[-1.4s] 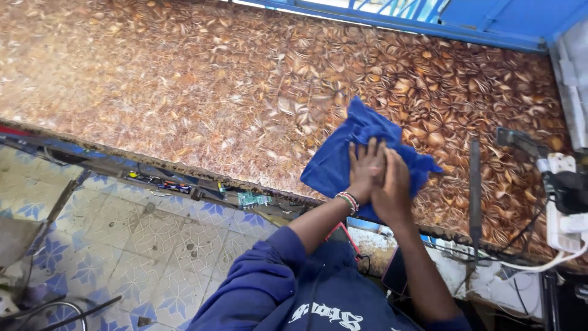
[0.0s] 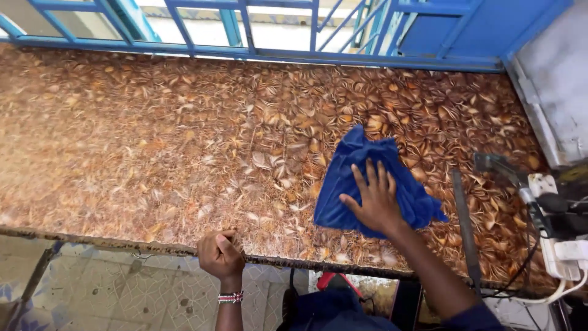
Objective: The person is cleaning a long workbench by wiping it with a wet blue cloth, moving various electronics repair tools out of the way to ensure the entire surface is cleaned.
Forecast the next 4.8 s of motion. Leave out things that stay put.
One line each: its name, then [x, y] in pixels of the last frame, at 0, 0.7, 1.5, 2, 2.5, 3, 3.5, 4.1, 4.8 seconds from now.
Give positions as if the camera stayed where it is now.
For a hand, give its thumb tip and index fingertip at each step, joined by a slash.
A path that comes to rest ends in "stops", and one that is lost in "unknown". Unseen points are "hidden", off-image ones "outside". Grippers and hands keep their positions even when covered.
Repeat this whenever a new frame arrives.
blue cloth: [375, 187] [405, 120] [434, 109] [435, 113] [428, 118] [425, 119] [393, 126] [396, 124] [408, 105]
right hand: [343, 198]/[355, 165] [371, 108]/[396, 94] [422, 95]/[445, 89] [408, 101]/[430, 90] [394, 108]/[415, 96] [390, 109]/[410, 96] [353, 132]/[370, 112] [383, 119]/[413, 102] [383, 94]/[402, 82]

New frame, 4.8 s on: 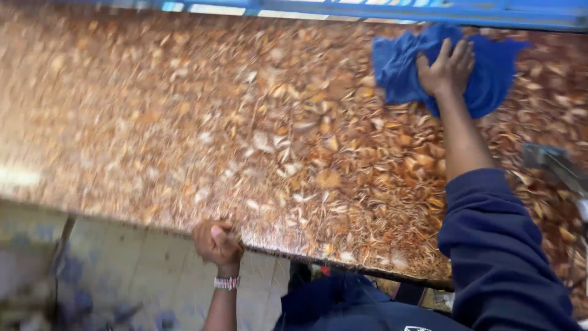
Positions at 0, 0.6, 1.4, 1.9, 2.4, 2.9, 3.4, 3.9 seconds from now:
blue cloth: [447, 71] [337, 155] [189, 211] [159, 153] [176, 213] [225, 164] [276, 231] [329, 226]
left hand: [211, 229]/[230, 225] [217, 222]/[224, 233] [185, 293]/[197, 282] unknown
right hand: [417, 56]/[444, 40] [315, 175]/[320, 136] [170, 244]/[155, 199] [123, 151]/[135, 134] [154, 231]/[156, 196] [196, 177]/[216, 142] [275, 244]/[284, 211] [324, 234]/[360, 205]

